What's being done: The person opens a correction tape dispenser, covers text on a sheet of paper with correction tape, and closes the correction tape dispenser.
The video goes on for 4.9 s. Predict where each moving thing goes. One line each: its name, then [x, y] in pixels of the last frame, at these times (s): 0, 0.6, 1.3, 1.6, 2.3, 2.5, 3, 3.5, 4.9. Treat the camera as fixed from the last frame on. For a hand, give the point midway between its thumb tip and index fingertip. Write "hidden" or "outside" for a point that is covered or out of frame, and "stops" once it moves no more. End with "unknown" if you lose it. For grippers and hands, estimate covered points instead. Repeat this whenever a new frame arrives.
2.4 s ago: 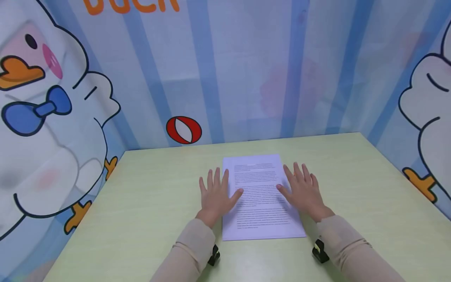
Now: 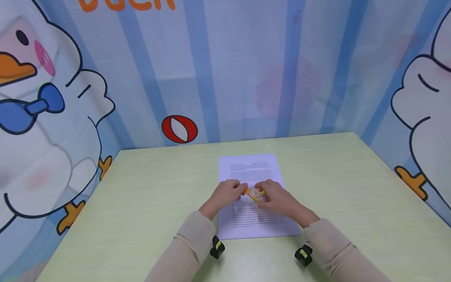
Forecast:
yellow correction tape dispenser: [255, 193] [256, 195] [259, 188] [259, 188] [266, 175] [260, 169] [246, 167] [244, 165] [241, 170]
left hand: [243, 186] [243, 185] [250, 188] [249, 188] [251, 192] stops
right hand: [254, 191] [254, 192] [255, 185] [254, 182] [261, 171] [256, 167] [242, 164] [241, 162] [238, 167]

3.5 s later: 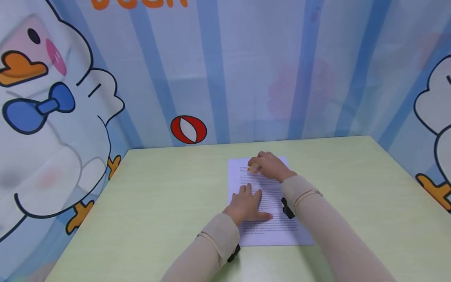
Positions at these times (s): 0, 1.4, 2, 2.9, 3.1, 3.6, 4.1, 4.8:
right hand: [251, 164] [248, 170] [246, 171] [245, 172] [245, 173] [247, 173] [250, 173] [255, 173]

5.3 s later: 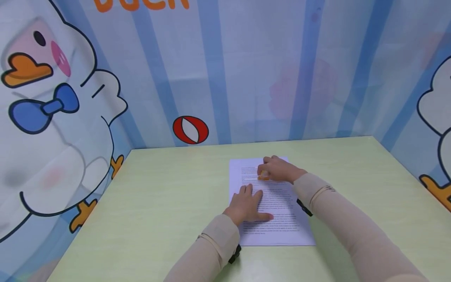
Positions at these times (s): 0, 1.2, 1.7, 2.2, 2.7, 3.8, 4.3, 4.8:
left hand: [263, 199] [263, 199] [263, 199] [262, 198] [259, 180] [256, 181] stops
right hand: [258, 173] [264, 173] [266, 169] [266, 165] [264, 168] [260, 177] [263, 179] [266, 180]

